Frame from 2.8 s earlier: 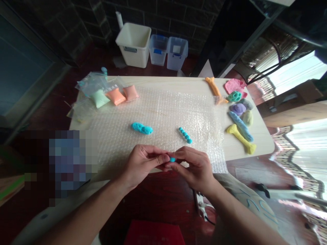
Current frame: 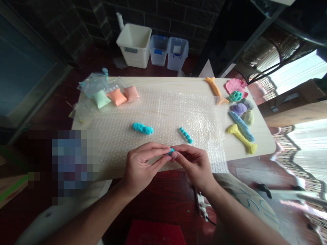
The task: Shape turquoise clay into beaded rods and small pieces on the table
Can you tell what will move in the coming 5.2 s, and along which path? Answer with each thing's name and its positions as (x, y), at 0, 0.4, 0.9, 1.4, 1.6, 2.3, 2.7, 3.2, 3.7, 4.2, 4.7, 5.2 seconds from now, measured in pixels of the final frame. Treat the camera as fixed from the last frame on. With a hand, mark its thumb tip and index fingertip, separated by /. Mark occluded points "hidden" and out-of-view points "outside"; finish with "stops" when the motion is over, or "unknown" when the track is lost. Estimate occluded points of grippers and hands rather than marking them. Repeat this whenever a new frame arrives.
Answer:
small turquoise clay piece: (172, 151) (172, 156) (171, 151) (170, 154) (170, 155) (166, 148) (164, 147) (161, 145) (168, 148) (169, 148) (163, 142) (170, 146)
beaded turquoise clay rod: (186, 135) (186, 135) (186, 135) (186, 135) (186, 135) (186, 135) (189, 130) (166, 133) (176, 132) (178, 131) (180, 129) (178, 135)
left hand: (170, 156)/(173, 152) (170, 156)/(175, 154) (170, 153)/(172, 149) (173, 156)/(173, 149) (172, 154)/(171, 147) (172, 151)/(164, 147) (170, 154)/(165, 144) (167, 152)/(167, 136) (170, 150)/(168, 142) (169, 148)/(170, 141) (166, 144)/(167, 135) (169, 147)/(171, 141)
right hand: (172, 155)/(171, 150) (173, 153)/(172, 153) (173, 157)/(170, 152) (172, 160)/(167, 150) (172, 162)/(170, 150) (190, 143)/(192, 143) (184, 141)/(184, 140) (162, 147)/(163, 145) (171, 144)/(173, 146) (175, 142)/(176, 147) (175, 140)/(180, 143) (181, 139)/(186, 142)

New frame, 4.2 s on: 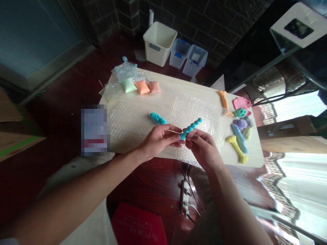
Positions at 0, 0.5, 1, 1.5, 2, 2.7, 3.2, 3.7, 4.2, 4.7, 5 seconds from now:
small turquoise clay piece: (182, 137) (178, 132) (182, 137) (184, 140) (184, 138) (182, 150) (177, 181) (184, 190) (179, 170) (181, 146) (189, 149)
beaded turquoise clay rod: (192, 127) (190, 127) (186, 133) stops
left hand: (184, 137)/(183, 133) (181, 134)/(181, 128) (183, 136)/(184, 133) (185, 141)/(184, 137) (185, 142)/(184, 136) (185, 150)/(182, 146) (182, 188)/(175, 176) (186, 207)/(185, 189) (181, 174)/(181, 165) (185, 148)/(184, 148) (191, 147)/(187, 145)
right hand: (189, 134)/(188, 138) (186, 134)/(187, 138) (190, 135)/(192, 139) (184, 144)/(183, 142) (184, 143)/(185, 138) (184, 153)/(180, 146) (179, 190)/(169, 179) (184, 193)/(177, 178) (173, 175)/(173, 159) (180, 150)/(175, 143) (190, 154)/(187, 143)

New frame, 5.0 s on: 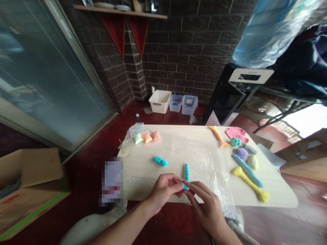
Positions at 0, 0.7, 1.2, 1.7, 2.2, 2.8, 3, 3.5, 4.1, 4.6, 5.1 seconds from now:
right hand: (188, 193)/(182, 181) (187, 187)/(183, 187) (187, 188)/(185, 181) (188, 189)/(184, 179) (188, 188)/(184, 180) (189, 189)/(185, 182) (189, 188)/(184, 184) (189, 187)/(186, 184) (189, 186)/(187, 182) (188, 190)/(183, 181) (188, 188)/(187, 188)

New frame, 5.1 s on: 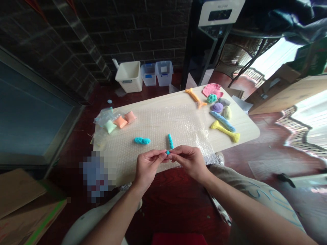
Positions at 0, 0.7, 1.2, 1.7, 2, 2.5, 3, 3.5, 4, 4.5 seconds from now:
small turquoise clay piece: (168, 152) (167, 154) (167, 155) (166, 154) (167, 152) (159, 146) (153, 146) (162, 149) stops
beaded turquoise clay rod: (171, 142) (171, 142) (171, 142) (171, 142) (171, 142) (171, 142) (171, 141) (175, 134) (166, 142) (165, 140)
left hand: (167, 153)/(167, 151) (167, 153)/(169, 152) (166, 152)/(169, 150) (164, 152)/(166, 152) (166, 153)/(166, 150) (158, 147)/(159, 142) (150, 143)/(154, 146) (162, 150)/(162, 145) (162, 151)/(163, 146) (162, 152)/(163, 148)
right hand: (169, 157)/(169, 157) (170, 157)/(164, 153) (168, 160)/(162, 153) (171, 157)/(166, 154) (170, 155)/(167, 155) (174, 145)/(174, 140) (170, 145)/(175, 147) (170, 143)/(173, 140) (162, 153)/(163, 146) (163, 151)/(165, 147)

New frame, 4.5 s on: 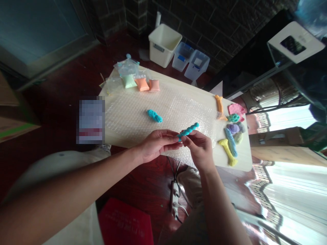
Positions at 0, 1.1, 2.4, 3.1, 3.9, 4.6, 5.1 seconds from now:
small turquoise clay piece: (180, 139) (181, 143) (181, 142) (178, 145) (176, 146) stops
beaded turquoise clay rod: (189, 130) (190, 131) (192, 133) (188, 135) (187, 136) (186, 137) (186, 140)
left hand: (180, 140)/(180, 136) (181, 143)/(174, 142) (182, 142)/(177, 142) stops
right hand: (182, 139)/(184, 136) (186, 138)/(182, 140) (187, 140)/(188, 125) (184, 141)/(185, 128) (185, 141)/(185, 130) (186, 139)/(184, 137) (193, 133)/(189, 134)

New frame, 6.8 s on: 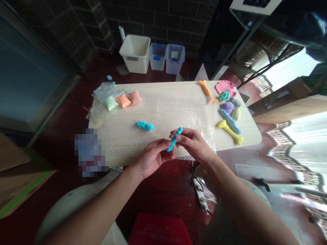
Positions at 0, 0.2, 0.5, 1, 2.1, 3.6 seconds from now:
small turquoise clay piece: (170, 148) (170, 148) (170, 148) (172, 145) (170, 141) (169, 137)
beaded turquoise clay rod: (177, 135) (177, 135) (176, 135) (178, 134) (174, 131) (167, 127)
left hand: (171, 142)/(172, 145) (171, 143)/(172, 145) (171, 142)/(171, 145) (171, 142)/(173, 143) (171, 142)/(173, 138) (169, 139)/(168, 135)

